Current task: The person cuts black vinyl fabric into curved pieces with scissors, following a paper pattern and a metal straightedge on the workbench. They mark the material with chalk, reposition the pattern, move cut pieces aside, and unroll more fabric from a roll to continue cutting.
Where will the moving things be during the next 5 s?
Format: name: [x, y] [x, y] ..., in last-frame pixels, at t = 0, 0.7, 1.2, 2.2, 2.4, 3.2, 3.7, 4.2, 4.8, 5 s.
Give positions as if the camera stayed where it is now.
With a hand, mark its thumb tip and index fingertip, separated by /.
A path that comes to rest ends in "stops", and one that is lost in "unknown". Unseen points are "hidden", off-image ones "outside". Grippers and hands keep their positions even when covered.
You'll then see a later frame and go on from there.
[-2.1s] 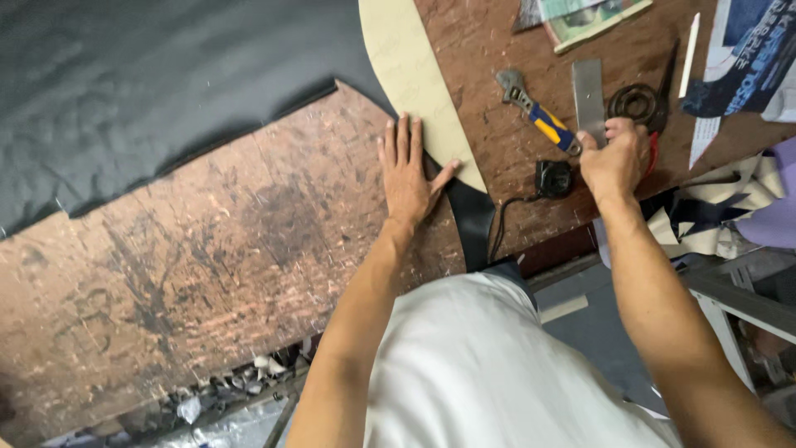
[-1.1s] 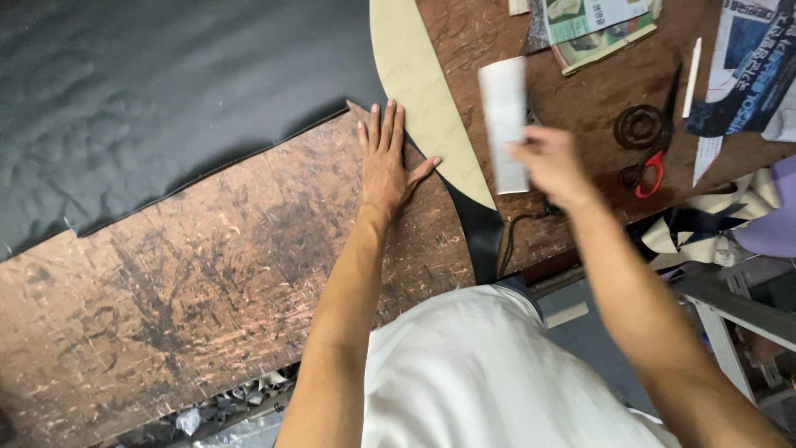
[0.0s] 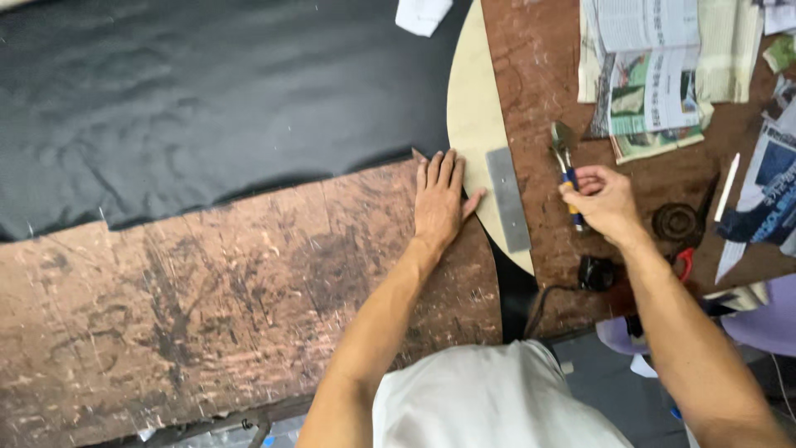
blue and yellow adjustable wrench: [567, 177] [487, 89] [485, 81] [501, 135] [501, 135] hidden hidden hidden hidden hidden
red and black handled scissors: [694, 236] [694, 236] [694, 236] [698, 246] [702, 266] [605, 319] [589, 312] [592, 317] [586, 314] [586, 316]
large black vinyl sheet: [224, 106] [224, 106] [224, 106] [224, 106] [224, 106] [538, 320] [532, 320] stops
left hand: [483, 192]/[458, 153] [469, 139]/[455, 92] [470, 141]/[456, 93] [577, 306]/[580, 279] [611, 319]/[610, 286] [533, 298]/[535, 275] [531, 300]/[534, 276] stops
right hand: [561, 190]/[571, 178] [478, 101]/[493, 93] [485, 94]/[504, 80] [675, 278]/[710, 249] [697, 305]/[716, 270] [625, 357]/[619, 345] [609, 353]/[603, 334] [601, 355]/[607, 337] stops

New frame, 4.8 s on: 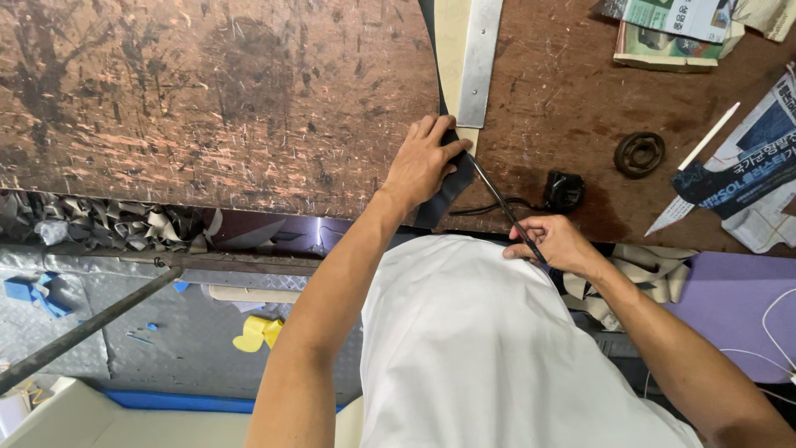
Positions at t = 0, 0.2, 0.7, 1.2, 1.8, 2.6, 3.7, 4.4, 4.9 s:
red and black handled scissors: [507, 210] [506, 212] [503, 213] [501, 212] [497, 216] [490, 210] [475, 202] [471, 217] [478, 223]
large black vinyl sheet: [448, 190] [446, 192] [445, 193] [446, 192] [442, 141] stops
left hand: [453, 171]/[469, 144] [453, 171]/[469, 144] [452, 172]/[468, 143] [451, 173]/[469, 143] [453, 179]/[469, 141] [460, 182]/[470, 140] [461, 189]/[468, 141] [484, 105]/[480, 77] [488, 114]/[489, 82]
right hand: [506, 254]/[513, 242] [505, 255]/[513, 243] [502, 254]/[511, 243] [497, 254]/[508, 244] [492, 251]/[505, 242] [484, 244]/[494, 235] [466, 233]/[476, 225] [472, 230]/[478, 224] [477, 228]/[481, 221]

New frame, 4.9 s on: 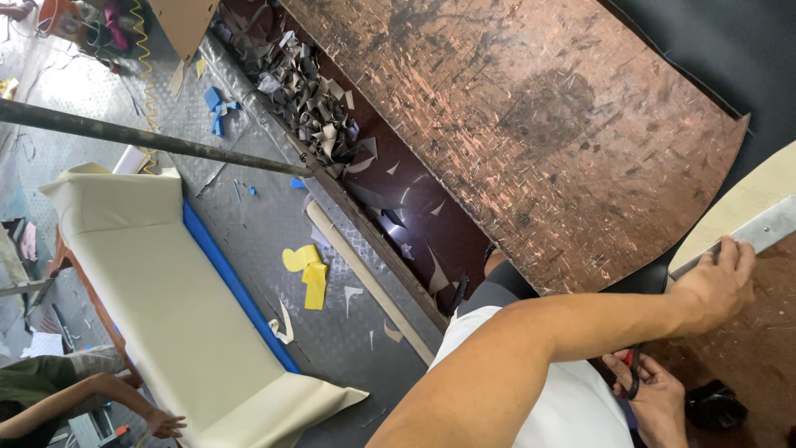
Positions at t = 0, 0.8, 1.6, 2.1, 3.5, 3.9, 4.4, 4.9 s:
red and black handled scissors: [634, 361] [632, 372] [660, 301] [656, 291] [658, 275] [656, 274] [656, 270] [664, 259]
left hand: [720, 291]/[744, 269] [686, 283]/[740, 265] [696, 281]/[737, 268] [735, 295]/[743, 270] [731, 279]/[736, 263] [733, 281]/[738, 266] [723, 278]/[736, 259] [727, 273]/[743, 255]
right hand: [610, 361]/[615, 360] [615, 364]/[621, 365] [618, 353]/[622, 356] [614, 347]/[617, 355] [609, 325]/[622, 342] [604, 324]/[618, 345] [622, 315]/[623, 315] [633, 295]/[657, 287]

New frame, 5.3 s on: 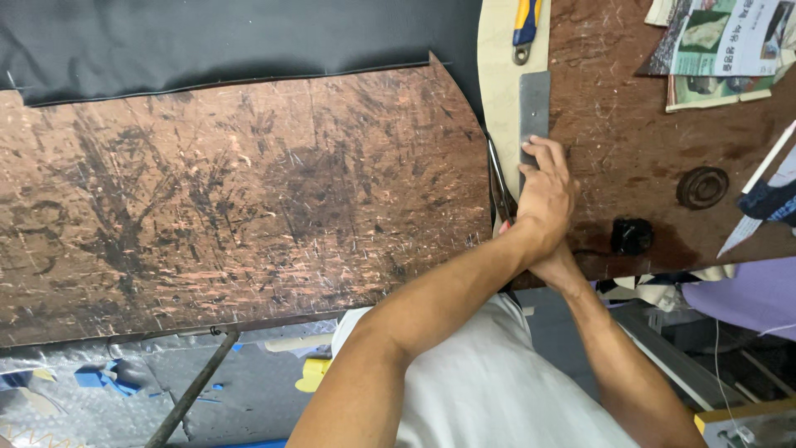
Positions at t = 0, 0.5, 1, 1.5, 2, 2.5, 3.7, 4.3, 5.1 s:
red and black handled scissors: [500, 189] [493, 165] [491, 153] [486, 145] [479, 131] [475, 116] [472, 60] [474, 19] outside
left hand: [552, 191]/[549, 170] [544, 129]/[540, 98] [545, 113]/[529, 96] [544, 113]/[528, 96] [540, 111]/[528, 99] [539, 113]/[533, 103] [542, 116]/[540, 103] outside outside
right hand: [506, 234]/[507, 223] [498, 240]/[503, 235] [494, 223]/[498, 223] [484, 202]/[495, 174] [459, 181]/[471, 175] [450, 159]/[463, 159] [440, 96]/[449, 104] [438, 77]/[445, 90] [433, 15]/[443, 39]

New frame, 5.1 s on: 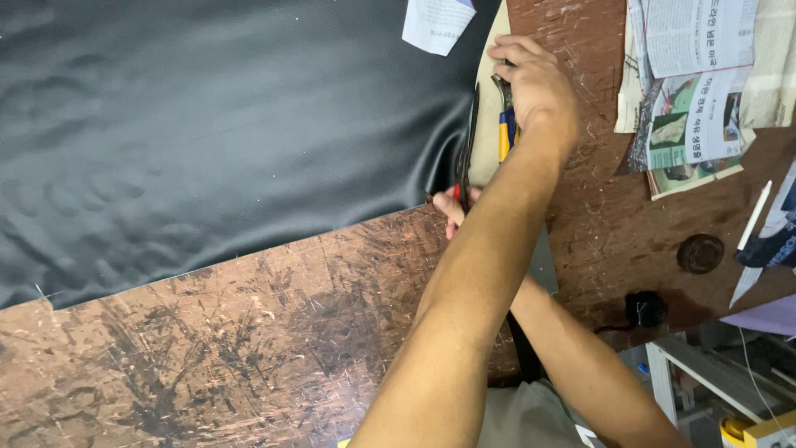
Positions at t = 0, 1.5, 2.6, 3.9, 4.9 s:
flat metal straightedge plate: [544, 259] [544, 259] hidden [610, 271] [597, 215]
blue and yellow adjustable wrench: [506, 124] [506, 124] [506, 124] [606, 207] [621, 197]
red and black handled scissors: [466, 156] [463, 121] [471, 87] [585, 268] [681, 247]
curved cream and black pattern piece: [489, 137] [489, 137] [489, 137] [489, 137] [437, 131]
left hand: [531, 85]/[515, 47] [529, 83]/[511, 48] [537, 79]/[512, 48] [611, 209]/[606, 181] [592, 276]/[568, 256]
right hand: [433, 197]/[443, 208] [437, 142]/[442, 159] [442, 106]/[445, 124] [567, 308]/[577, 304] [693, 292]/[725, 252]

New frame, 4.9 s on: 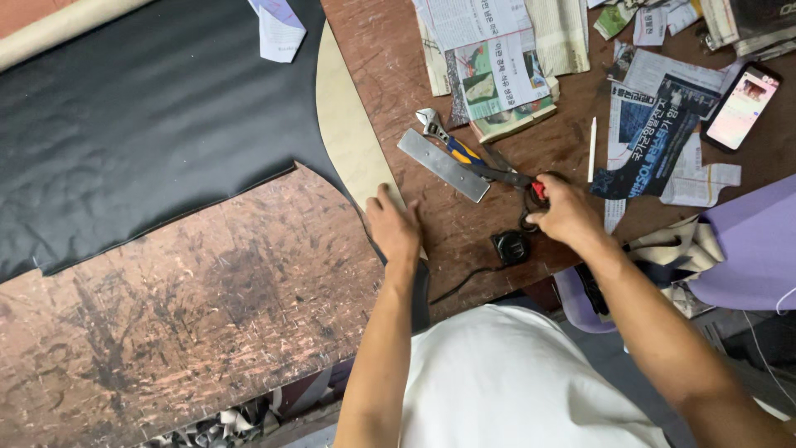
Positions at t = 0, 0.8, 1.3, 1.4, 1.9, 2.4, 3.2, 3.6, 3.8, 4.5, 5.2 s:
white chalk pencil: [592, 149] [589, 135] [508, 169] [497, 183] [492, 200] [519, 211] [459, 244] [404, 292] [365, 295] [312, 288] [276, 329]
curved cream and black pattern piece: [350, 137] [368, 157] [363, 198] [355, 202] [366, 186] [363, 175] [256, 268] [246, 250] [238, 240] [176, 277] [171, 287]
curved black vinyl piece: hidden [362, 227] [362, 227] [362, 227] [362, 227] [337, 193] [255, 306] [239, 284] [238, 284] [215, 273] [215, 273]
left hand: [415, 202]/[386, 185] [401, 237]/[397, 242] [346, 257]/[350, 256] [340, 261]/[343, 261] [405, 231]/[393, 226] [413, 239]/[390, 226] [223, 261]/[199, 255] [282, 302]/[254, 299] [268, 300]/[250, 297] [214, 342]/[187, 326] [251, 356]/[217, 308]
right hand: [529, 215]/[544, 174] [585, 152]/[589, 127] [501, 188]/[495, 166] [483, 202]/[479, 183] [475, 209]/[472, 206] [505, 218]/[501, 215] [438, 258]/[436, 253] [371, 306]/[372, 301] [331, 311]/[331, 305] [268, 310]/[266, 298] [233, 349]/[226, 340]

